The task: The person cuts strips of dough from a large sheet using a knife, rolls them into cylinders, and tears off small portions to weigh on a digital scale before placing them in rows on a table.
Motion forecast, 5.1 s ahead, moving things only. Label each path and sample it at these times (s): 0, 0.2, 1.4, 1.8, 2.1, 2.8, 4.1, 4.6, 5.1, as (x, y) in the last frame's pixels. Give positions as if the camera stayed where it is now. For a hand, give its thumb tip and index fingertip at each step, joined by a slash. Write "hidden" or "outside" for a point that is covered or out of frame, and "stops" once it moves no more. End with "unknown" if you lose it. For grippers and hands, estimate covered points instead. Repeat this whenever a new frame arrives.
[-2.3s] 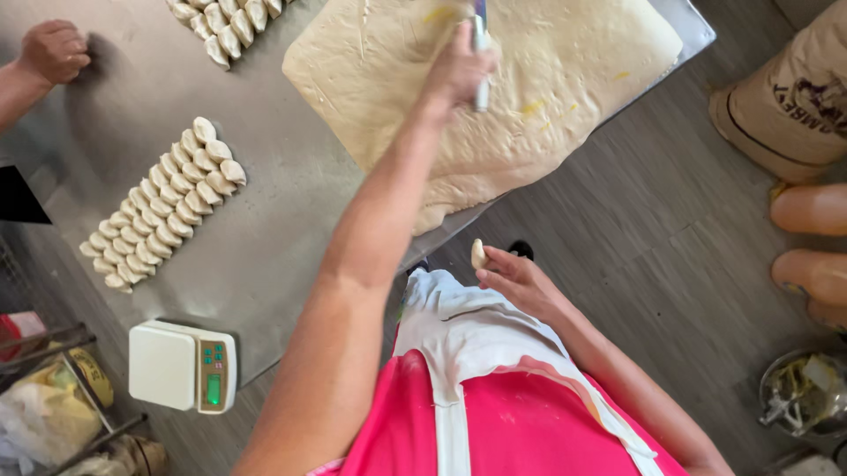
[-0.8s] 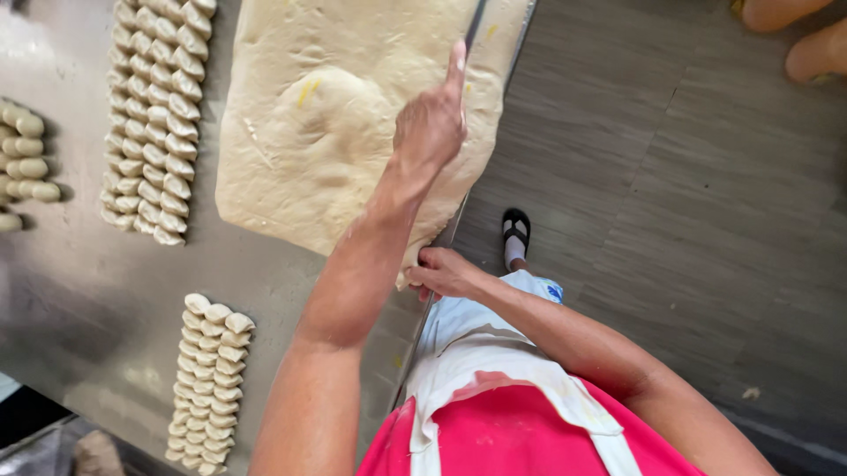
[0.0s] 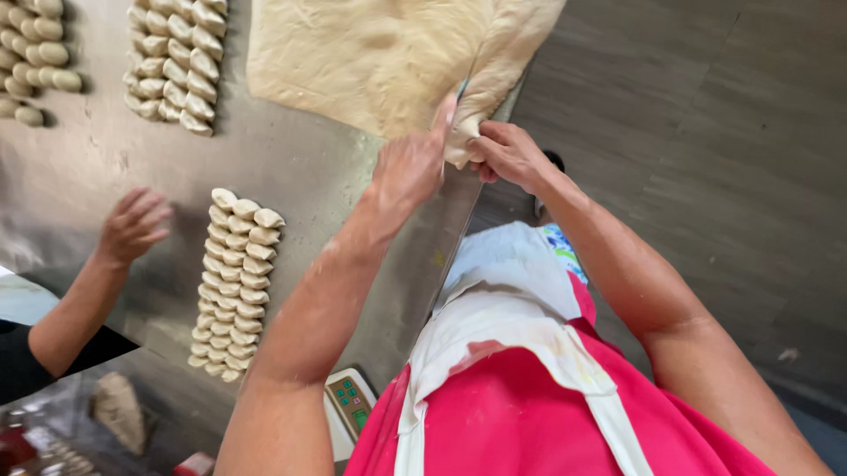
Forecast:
knife with iridescent blade: (463, 90) (419, 221) (283, 220) stops
long dough strip: (510, 56) (504, 87) (467, 160) (497, 174) (436, 347) (379, 278) (354, 316) (324, 342) (312, 345)
small dough portion: hidden hidden hidden hidden hidden hidden hidden (251, 397) (222, 431)
left hand: (432, 156)/(444, 96) (389, 276)/(400, 225) (399, 282)/(381, 255) (462, 263)/(419, 229) (414, 280)/(385, 262) (344, 369)/(299, 350) (280, 394)/(274, 382) (243, 395)/(232, 401) (200, 436)/(221, 415)
right hand: (473, 146)/(476, 157) (493, 143)/(489, 155) (529, 135)/(524, 111) (562, 104)/(540, 103) (520, 215)/(514, 207) (429, 176)/(440, 149) (313, 383)/(281, 361) (285, 395)/(284, 388) (222, 321)/(238, 315)

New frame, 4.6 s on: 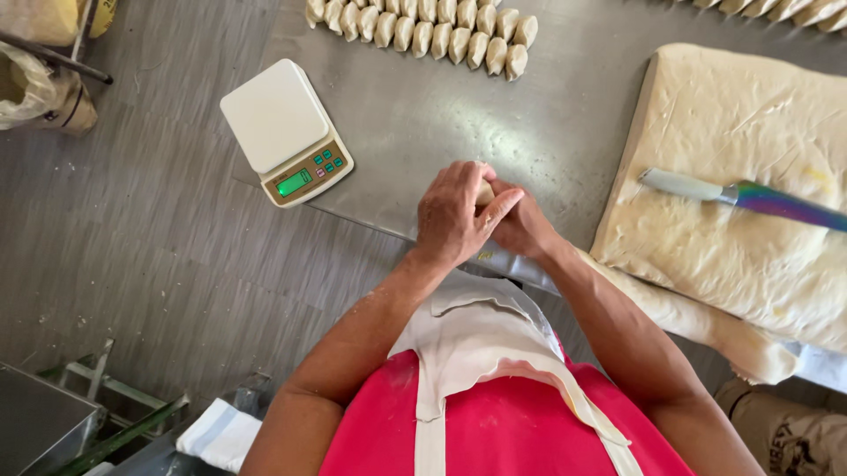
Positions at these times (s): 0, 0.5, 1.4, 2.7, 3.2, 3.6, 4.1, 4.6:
long dough strip: (662, 307) (638, 285) (692, 287) (742, 307) (741, 364) (747, 332) (742, 309) (749, 358)
small dough portion: (484, 194) (358, 131) (333, 99) hidden hidden hidden hidden hidden
small dough portion: hidden hidden hidden hidden (562, 219) (556, 91) hidden hidden
left hand: (505, 197)/(483, 179) (342, 104)/(361, 110) (310, 104)/(253, 80) outside (583, 236)/(576, 220) (582, 105)/(562, 87) outside (592, 245)/(590, 223)
right hand: (475, 217)/(478, 211) (602, 142)/(601, 153) (613, 153)/(629, 142) (607, 242)/(671, 196) (556, 245)/(589, 194) (571, 225)/(572, 219) (591, 257)/(660, 201) (566, 252)/(576, 223)

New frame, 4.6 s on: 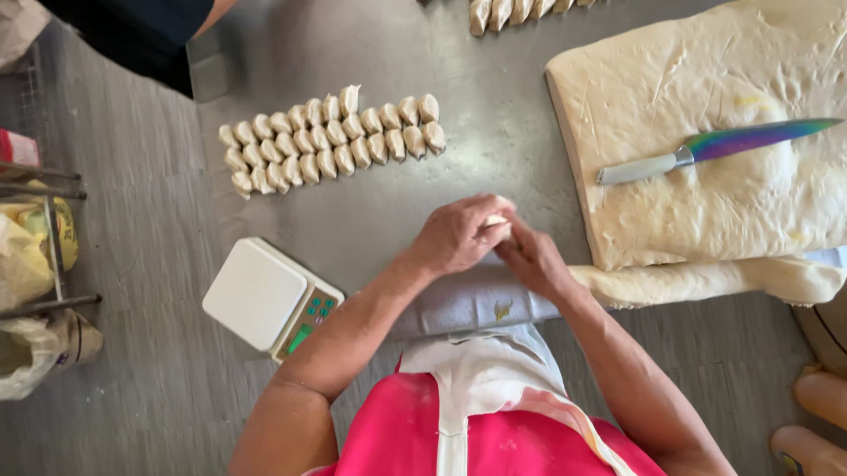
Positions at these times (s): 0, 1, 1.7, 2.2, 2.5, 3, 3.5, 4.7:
long dough strip: (675, 282) (656, 247) (688, 264) (669, 268) (658, 229) (694, 260) (665, 239) (701, 224)
small dough portion: hidden hidden hidden hidden (485, 222) (445, 92) hidden hidden
left hand: (511, 232)/(504, 213) (457, 135)/(454, 128) (474, 97)/(450, 89) (377, 27)/(370, 34) (513, 229)/(508, 209) (466, 89)/(447, 79) (385, 15)/(379, 33) outside
right hand: (502, 245)/(501, 217) (520, 246)/(535, 176) (528, 241)/(527, 236) (538, 261)/(555, 217) (505, 244)/(500, 190) (538, 243)/(542, 236) (552, 248)/(567, 198) (551, 232)/(559, 220)

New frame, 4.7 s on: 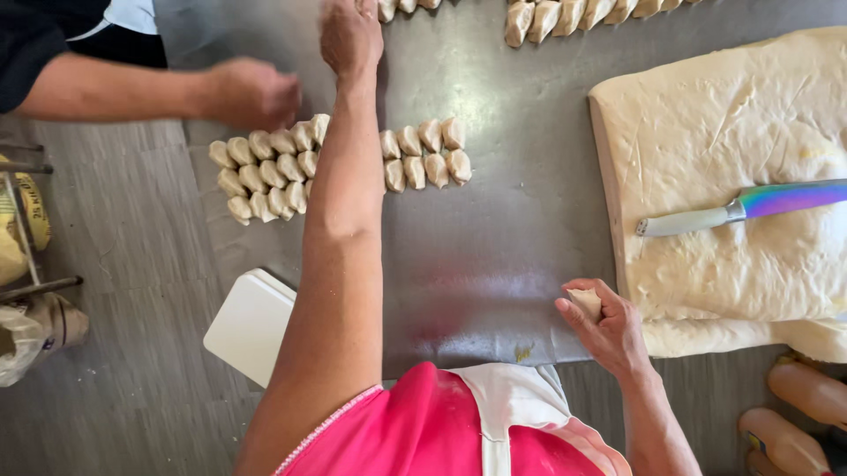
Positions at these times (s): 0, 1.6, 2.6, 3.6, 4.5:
long dough strip: (715, 337) (733, 375) (681, 335) outside (558, 283)
left hand: outside (379, 17)/(384, 31) (393, 43)/(390, 34) outside/(757, 425) (446, 266)/(429, 235)
right hand: (558, 308)/(568, 293) (592, 339)/(623, 297) (620, 319)/(623, 311) outside (434, 274)/(437, 189)

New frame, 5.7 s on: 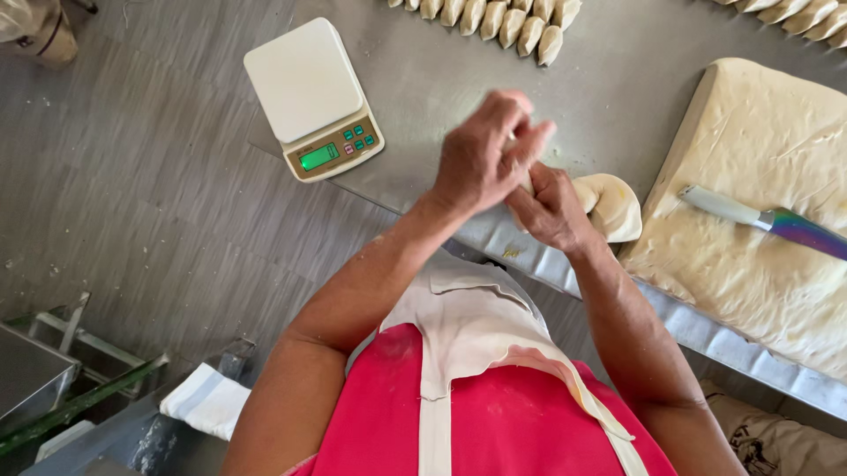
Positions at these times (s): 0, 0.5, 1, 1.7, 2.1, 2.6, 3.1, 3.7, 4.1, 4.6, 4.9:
long dough strip: (596, 201) (602, 203) (587, 214) (576, 216) (571, 200) (584, 214) (632, 200) (587, 154) (644, 203) (632, 219) (581, 148)
small dough portion: hidden hidden (315, 86) (286, 79) (286, 79) (411, 3) hidden hidden hidden hidden hidden
small dough portion: hidden hidden hidden hidden hidden hidden hidden (492, 124) outside hidden hidden
left hand: (546, 130)/(523, 135) (551, 144)/(518, 148) (339, 86)/(322, 55) (284, 91)/(234, 61) (315, 78)/(277, 40) (387, 31)/(399, 32) outside (512, 114)/(503, 89) outside outside (486, 132)/(484, 112)
right hand: (505, 187)/(517, 196) (499, 195)/(501, 194) (561, 187)/(560, 186) (556, 186)/(560, 186) (563, 186)/(567, 180) (577, 189)/(576, 186) (550, 198)/(586, 152) (473, 156)/(475, 143) (563, 170)/(562, 171) (536, 218)/(586, 146) (468, 161)/(469, 120)

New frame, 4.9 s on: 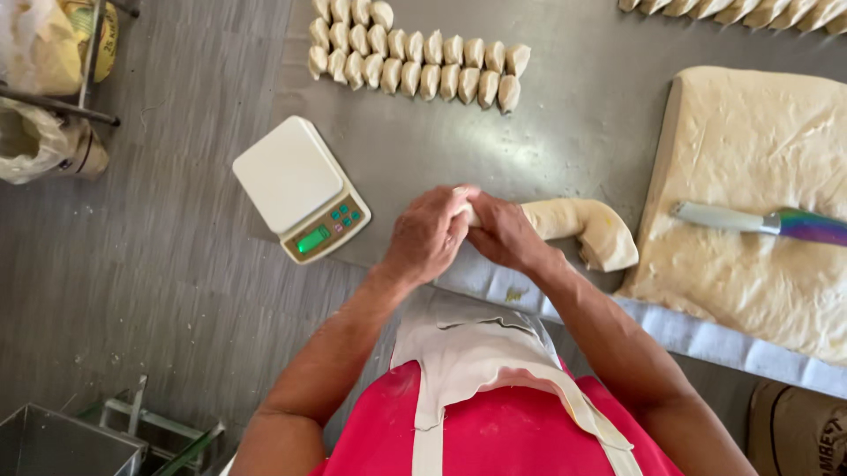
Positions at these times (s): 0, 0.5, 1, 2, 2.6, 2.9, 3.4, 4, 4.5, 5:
long dough strip: (569, 218) (581, 210) (575, 214) (616, 249) (580, 232) (579, 259) (531, 258) (581, 249) (537, 276) (548, 247)
small dough portion: (466, 212) (339, 144) (301, 114) hidden hidden hidden hidden hidden hidden hidden
small dough portion: hidden hidden hidden hidden (502, 183) (376, 214) (260, 191) (264, 187) (303, 128) hidden
left hand: (475, 218)/(471, 200) (338, 125)/(331, 116) (305, 134)/(273, 112) outside (517, 196)/(500, 174) (386, 190)/(376, 183) (278, 193)/(234, 167) (261, 190)/(215, 171) (278, 119)/(285, 107) (351, 58)/(340, 50)
right hand: (466, 234)/(460, 198) (505, 206)/(505, 199) (516, 197)/(523, 194) (533, 253)/(580, 183) (488, 225)/(496, 221) (497, 239)/(500, 232) (508, 213)/(511, 213) (606, 165)/(607, 174) (521, 238)/(525, 229) (469, 239)/(504, 156)

